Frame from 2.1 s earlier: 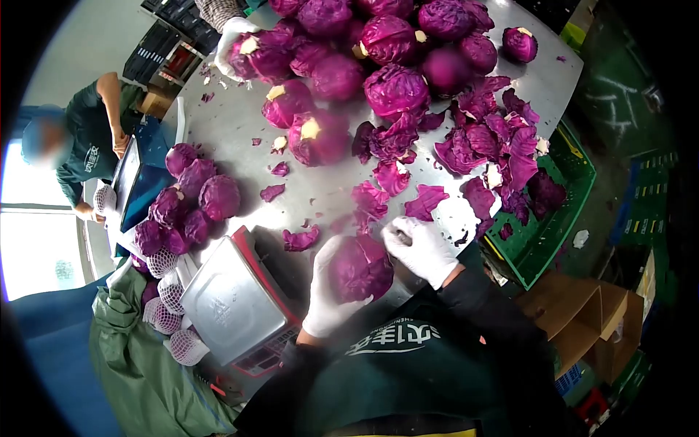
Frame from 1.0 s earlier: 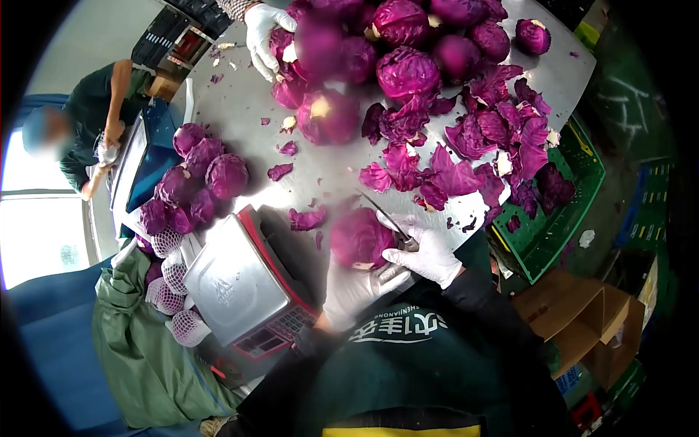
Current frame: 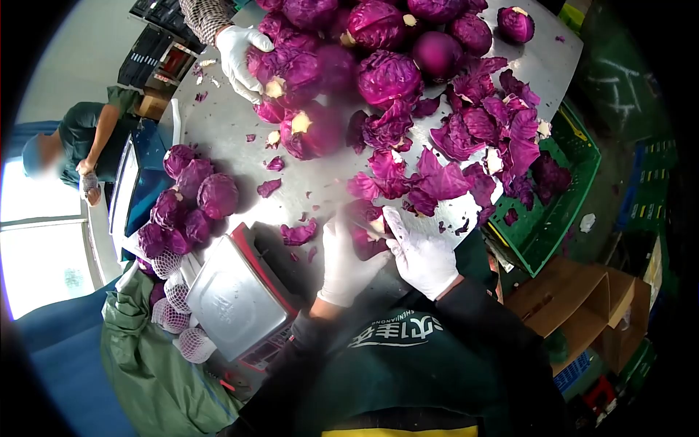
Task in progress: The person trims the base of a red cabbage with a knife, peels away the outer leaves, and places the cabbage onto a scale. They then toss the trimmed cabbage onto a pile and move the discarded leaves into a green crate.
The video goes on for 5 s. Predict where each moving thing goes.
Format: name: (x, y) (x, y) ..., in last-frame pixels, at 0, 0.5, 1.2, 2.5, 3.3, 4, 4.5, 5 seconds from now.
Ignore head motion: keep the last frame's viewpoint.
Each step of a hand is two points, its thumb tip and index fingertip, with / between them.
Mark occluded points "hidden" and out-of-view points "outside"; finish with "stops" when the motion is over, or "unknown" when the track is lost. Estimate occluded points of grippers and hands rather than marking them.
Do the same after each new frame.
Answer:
red cabbage: (364, 229) (385, 240) (370, 245) (346, 245) (346, 237) (350, 268) (339, 280) (323, 282)
knife with wooden handle: (377, 232) (411, 183) (400, 227) (407, 215) (353, 252) (456, 130) (416, 155) (350, 291)
purple cabbage leaf: hidden (398, 195) (373, 193) stops
left hand: (382, 255)/(342, 204) (396, 263)/(361, 211) (387, 268)/(341, 219) (344, 265)/(317, 228) (324, 229)/(345, 224) (307, 273)/(337, 235) (303, 279)/(325, 244) (367, 289)/(329, 250)
right hand: (393, 241)/(386, 208) (419, 193)/(416, 181) (381, 249)/(384, 218) (388, 242)/(396, 221) (358, 261)/(353, 231) (449, 153)/(456, 138) (405, 205)/(400, 197) (354, 297)/(336, 259)

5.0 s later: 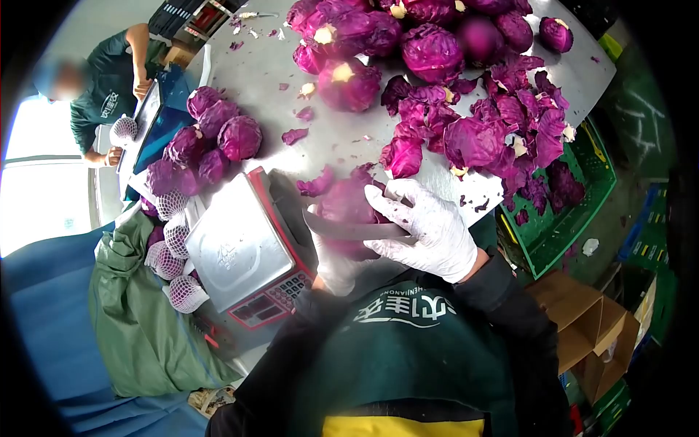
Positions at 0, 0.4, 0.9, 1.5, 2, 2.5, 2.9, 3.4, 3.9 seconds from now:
red cabbage: (352, 216) (356, 242) (340, 256) (338, 200) (213, 109) (228, 77) stops
red cabbage: (341, 31) (341, 31) (341, 31) (341, 31) (341, 31) (341, 31) (341, 31) (358, 24) (402, 177)
knife with wooden handle: (377, 232) (382, 207) (386, 178) (391, 148) (397, 155) (389, 176) (422, 148) (562, 139) (456, 183)
pile of loose purple cabbage leaves: (518, 122) (518, 122) (518, 122) (518, 122) (518, 122) (518, 122) (518, 122) (542, 106) (532, 111)
left hand: (388, 241)/(354, 195) (353, 229)/(385, 217) (338, 243)/(386, 225) (287, 191)/(331, 179) (207, 106)/(200, 92) (241, 87)/(236, 60) (321, 17)/outside (331, 9)/(339, 8) (367, 174)/(369, 166)
right hand: (378, 241)/(370, 194) (452, 143)/(452, 121) (441, 122)/(447, 117) (370, 170)/(368, 174) (378, 175)/(378, 159) (380, 197)/(371, 181) (405, 158)/(408, 135) (543, 136)/(546, 121) (438, 171)/(426, 152)

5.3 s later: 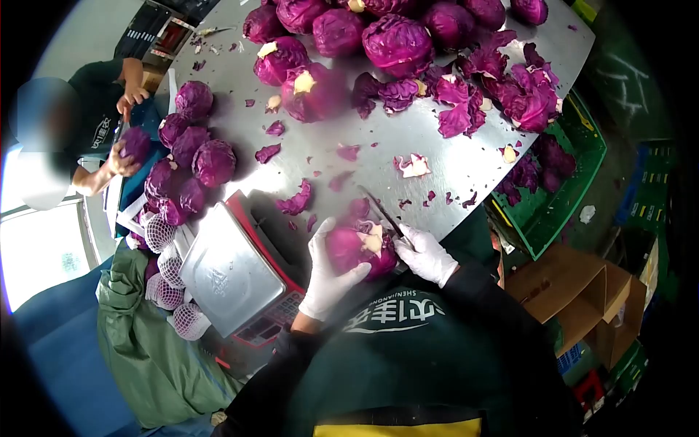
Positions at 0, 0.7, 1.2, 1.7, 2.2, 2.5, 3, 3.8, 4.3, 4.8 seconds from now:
red cabbage: (360, 249) (376, 211) (360, 223) (381, 215) (380, 207) (370, 214) (366, 217) (370, 203) (363, 218) (367, 211)
knife with wooden handle: (390, 221) (397, 214) (414, 170) (407, 164) (399, 157) (394, 152) (370, 214) (367, 190) (389, 191) (408, 191)
left hand: (369, 266)/(329, 219) (408, 239)/(355, 184) (370, 257)/(329, 202) (401, 247)/(354, 183) (391, 253)/(353, 185) (366, 254)/(348, 187) (389, 241)/(333, 199) (388, 232)/(341, 184) (373, 259)/(326, 210) (374, 255)/(329, 206)
right hand: (395, 244)/(389, 223) (408, 224)/(410, 187) (417, 181)/(413, 179) (418, 201)/(415, 165) (403, 183)/(399, 155) (396, 175)/(402, 155) (391, 230)/(381, 190) (385, 198)/(378, 171) (386, 197)/(413, 149) (399, 224)/(398, 202)

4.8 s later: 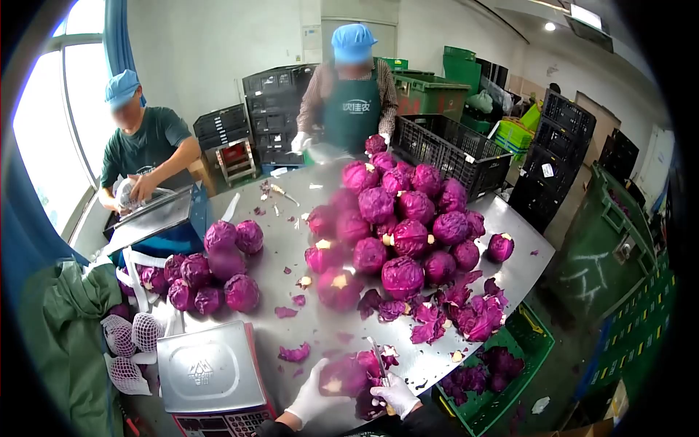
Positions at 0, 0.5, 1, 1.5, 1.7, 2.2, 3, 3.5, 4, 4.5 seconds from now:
red cabbage: (345, 377) (368, 370) (356, 357) (356, 360) (357, 361) (358, 357) (348, 350) (346, 347) (354, 362) (360, 369)
knife with wooden handle: (381, 368) (392, 358) (403, 347) (413, 336) (387, 368) (382, 367) (376, 349) (391, 352) (380, 358) (363, 357)
left hand: (349, 399)/(325, 362) (355, 391)/(366, 350) (367, 374)/(341, 345) (356, 364)/(344, 339) (352, 365)/(340, 338) (371, 368)/(348, 336) (352, 345)/(337, 331) (351, 338)/(335, 330) (364, 383)/(346, 337) (377, 386)/(350, 342)
right hand: (370, 387)/(371, 375) (395, 359)/(410, 327) (373, 368)/(376, 359) (403, 351)/(409, 345) (373, 380)/(380, 362) (373, 373)/(381, 358) (357, 367)/(373, 347) (381, 369)/(384, 357) (363, 366)/(372, 351) (377, 363)/(381, 353)

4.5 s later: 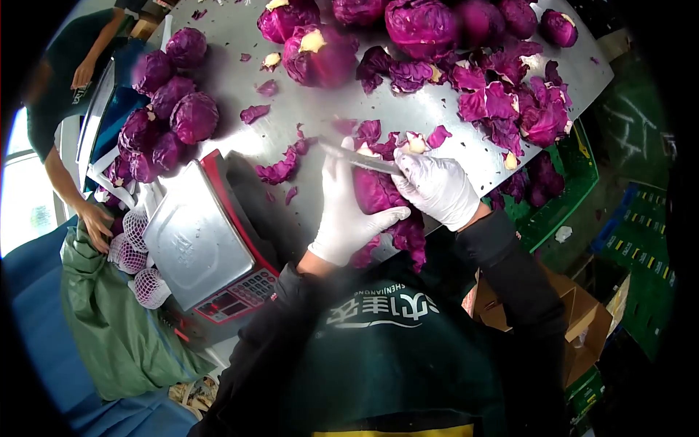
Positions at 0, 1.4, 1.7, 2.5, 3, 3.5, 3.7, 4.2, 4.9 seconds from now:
red cabbage: (369, 188) (400, 174) (372, 189) (378, 192) (348, 183) (354, 186) (319, 175) (252, 201) (106, 197)
knife with wooden handle: (374, 164) hidden hidden (403, 146) (363, 202) (355, 197) (352, 195) (346, 190) (372, 159)
pile of loose purple cabbage leaves: (516, 103) (516, 103) (516, 103) (516, 103) (516, 103) (516, 103) (516, 103) (516, 103) (496, 100)
left hand: (400, 214)/(346, 142) (408, 208)/(378, 140) (377, 227)/(348, 154) (390, 225)/(360, 161) (351, 170)/(337, 165) (320, 169)/(329, 159) (276, 163)/(311, 150) (250, 191)/(270, 164) (106, 193)/(102, 203)
right hand: (397, 173)/(402, 155) (434, 164)/(430, 151) (449, 145)/(448, 132) (394, 168)/(411, 140) (365, 215)/(367, 173) (441, 166)/(452, 161) (476, 132)/(489, 123) (333, 206)/(332, 190) (427, 154)/(435, 129)

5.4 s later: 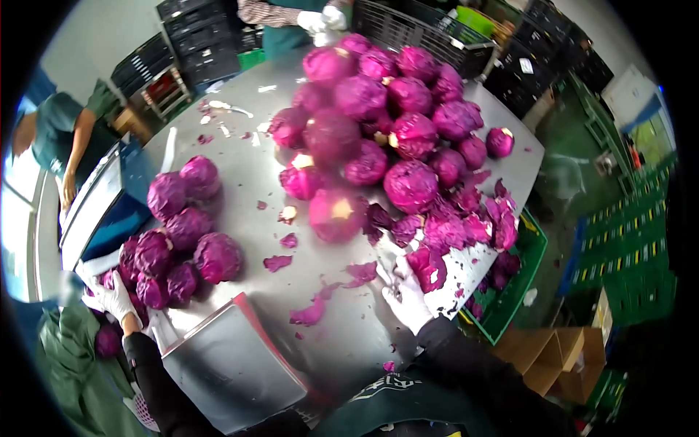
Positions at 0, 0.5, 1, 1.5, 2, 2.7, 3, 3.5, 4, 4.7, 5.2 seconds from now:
red cabbage: (411, 185) (411, 185) (412, 210) (403, 288) (392, 328) (384, 324) (391, 316) stops
knife with wooden handle: (391, 279) (456, 260) (508, 242) (450, 285) (414, 329) (412, 291) (420, 290) (411, 305) (422, 252) (418, 289) (428, 300)
pile of loose purple cabbage leaves: (464, 224) (496, 215) (492, 216) (474, 219) stops
cut cabbage stem piece: hidden hidden hidden (410, 273) (402, 311) (426, 268) stops
left hand: (113, 270)/(92, 272) (408, 189)/(397, 155) (436, 218)/(398, 180) (424, 312)/(395, 252) (412, 350)/(385, 293) (412, 353)/(372, 315) (410, 337)/(381, 291) (415, 328)/(384, 282) (411, 329)/(376, 288) (409, 332)/(383, 300) (408, 332)/(386, 304)
right hand: (389, 292)/(391, 263) (500, 249)/(505, 239) (499, 237)/(498, 226) (449, 304)/(453, 283) (430, 344)/(431, 337) (418, 310)/(411, 312) (430, 307)/(424, 288) (419, 315)/(423, 283) (434, 266)/(430, 255) (407, 315)/(417, 278) (422, 312)/(433, 287)

